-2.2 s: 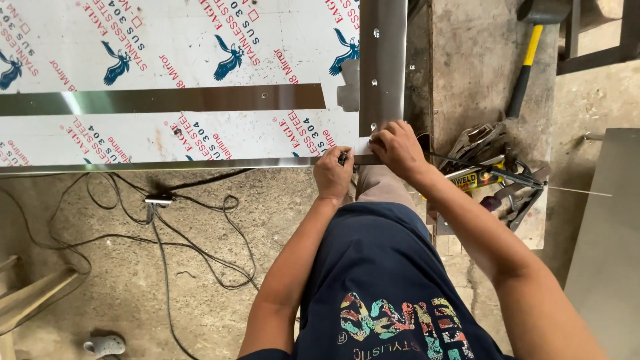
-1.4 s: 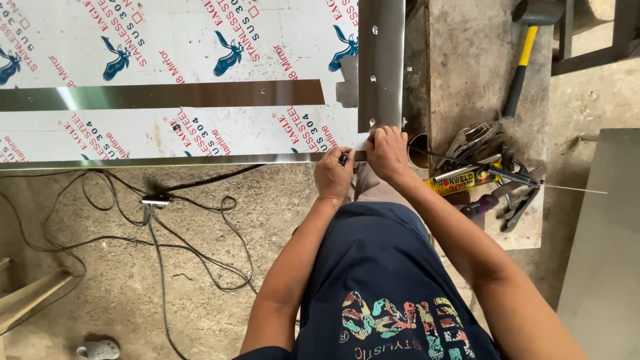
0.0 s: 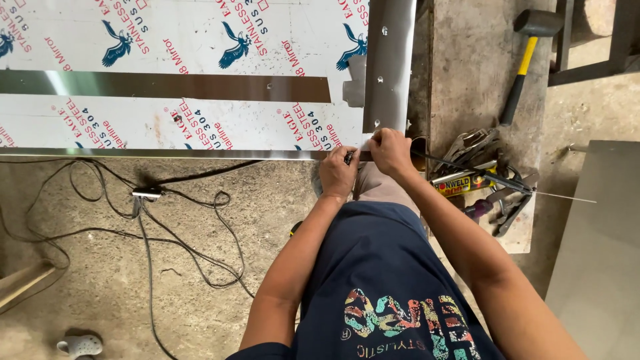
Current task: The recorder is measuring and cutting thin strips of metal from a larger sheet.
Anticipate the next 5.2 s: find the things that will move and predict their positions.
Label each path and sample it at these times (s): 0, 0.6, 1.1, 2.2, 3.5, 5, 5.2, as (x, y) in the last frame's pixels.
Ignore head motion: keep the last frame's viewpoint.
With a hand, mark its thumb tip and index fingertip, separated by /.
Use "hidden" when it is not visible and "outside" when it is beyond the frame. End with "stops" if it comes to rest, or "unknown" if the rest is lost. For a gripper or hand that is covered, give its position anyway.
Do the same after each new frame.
left hand: (358, 151)/(353, 152) (360, 151)/(355, 149) (359, 152)/(355, 150) (338, 121)/(340, 138) (355, 134)/(349, 141) (343, 126)/(345, 144) (346, 122)/(347, 143)
right hand: (369, 141)/(374, 144) (368, 142)/(374, 144) (372, 138)/(370, 144) (383, 132)/(391, 127) (380, 143)/(388, 140) (386, 92)/(388, 90) (400, 84)/(403, 84)

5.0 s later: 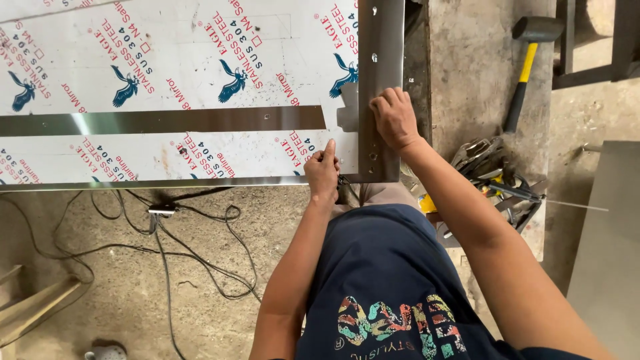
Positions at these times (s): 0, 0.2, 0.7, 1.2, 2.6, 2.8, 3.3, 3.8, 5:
wad of black protective film scraps: (339, 176) (344, 174) (350, 137) (346, 149) hidden hidden hidden hidden hidden
left hand: (332, 142)/(334, 159) (335, 138)/(337, 158) (336, 116)/(344, 128) (328, 111)/(336, 128) (323, 167)/(318, 157) (356, 196)/(350, 188) (318, 182)/(330, 176) (348, 185)/(375, 185) (296, 129)/(270, 119)
right hand: (372, 106)/(374, 103) (386, 96)/(390, 96) (351, 148)/(352, 136) (366, 77)/(368, 74) (372, 166)/(370, 149) (362, 169)/(365, 142) (321, 213)/(315, 189) (352, 180)/(351, 181) (352, 2)/outside

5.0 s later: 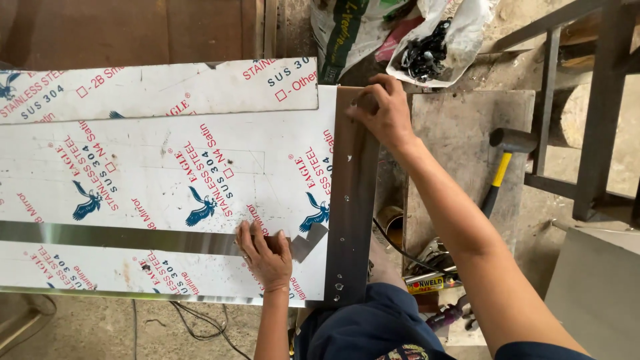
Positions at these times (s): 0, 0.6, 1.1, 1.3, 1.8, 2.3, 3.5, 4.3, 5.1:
right hand: (352, 113)/(365, 93) (354, 109)/(359, 103) (365, 100)/(368, 95) (372, 98)/(377, 94) (367, 106)/(378, 91) (422, 66)/(439, 42) (365, 172)/(365, 150) (352, 207)/(359, 188) (359, 203)/(364, 182)

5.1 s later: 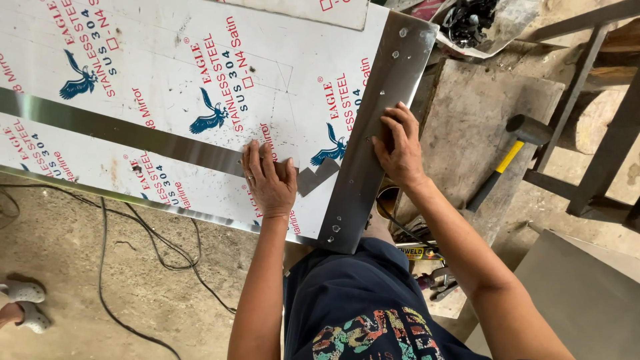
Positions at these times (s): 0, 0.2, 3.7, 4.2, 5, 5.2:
right hand: (372, 141)/(386, 116) (378, 139)/(419, 102) (381, 134)/(402, 95) (383, 131)/(400, 97) (381, 135)/(389, 112) (375, 132)/(377, 128)

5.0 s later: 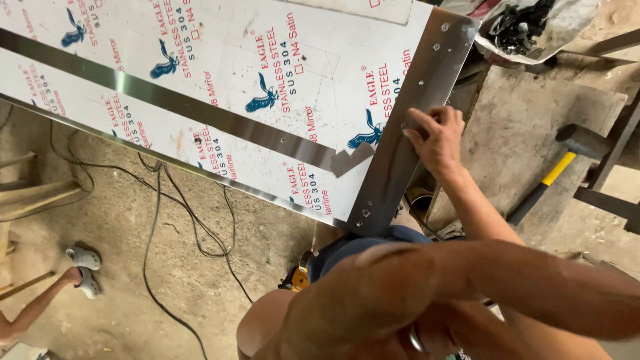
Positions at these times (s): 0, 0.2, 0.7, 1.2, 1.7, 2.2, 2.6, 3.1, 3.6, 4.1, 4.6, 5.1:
small notched metal plate: (352, 159) (352, 159) (352, 159) (352, 159) (352, 159) (352, 159) (337, 150) (338, 145) (289, 114) (318, 59) (301, 46) (301, 40)
left hand: (297, 293)/(367, 233) (264, 266)/(327, 221) (357, 229)/(362, 210) (288, 237)/(283, 236) (222, 250)/(221, 250) (205, 213)/(206, 214) (207, 159)/(196, 143) (189, 99)/(181, 65) (207, 76)/(210, 45) (282, 84)/(293, 50) (294, 91)/(313, 47) (294, 91)/(315, 51)
right hand: (409, 129)/(418, 106) (404, 126)/(405, 121) (404, 155)/(411, 154) (353, 202)/(356, 199) (339, 192)/(358, 194) (327, 179)/(348, 168) (326, 162)/(334, 146) (327, 155)/(362, 161) (300, 120)/(317, 119) (330, 65)/(342, 65) (320, 65)/(335, 51) (322, 66)/(334, 50)

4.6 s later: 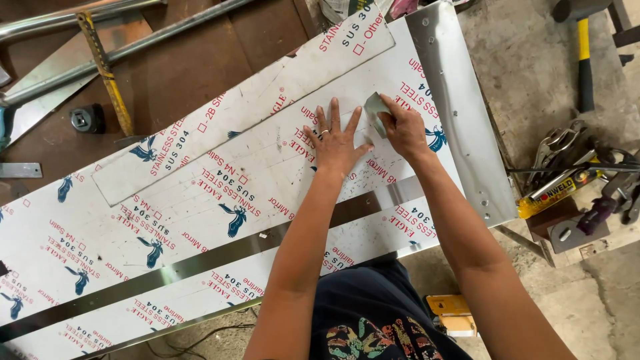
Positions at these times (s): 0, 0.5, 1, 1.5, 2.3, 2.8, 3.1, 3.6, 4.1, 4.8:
small notched metal plate: (377, 113) (379, 108) (391, 106) (386, 100) (387, 95) (385, 97) (398, 95) (419, 104) stops
left hand: (372, 150)/(359, 107) (372, 149)/(363, 108) (373, 147)/(352, 101) (373, 146)/(360, 106) (371, 148)/(355, 104) (371, 149)/(359, 107) (369, 144)/(358, 107) (357, 113)/(353, 111) (351, 98)/(350, 93) (363, 120)/(372, 112)
right hand: (380, 113)/(381, 94) (380, 112)/(379, 93) (387, 106)/(386, 94) (378, 105)/(380, 89) (376, 104)/(375, 89) (373, 107)/(371, 90) (381, 105)/(381, 89) (364, 120)/(364, 109) (371, 96)/(371, 94) (387, 123)/(390, 121)

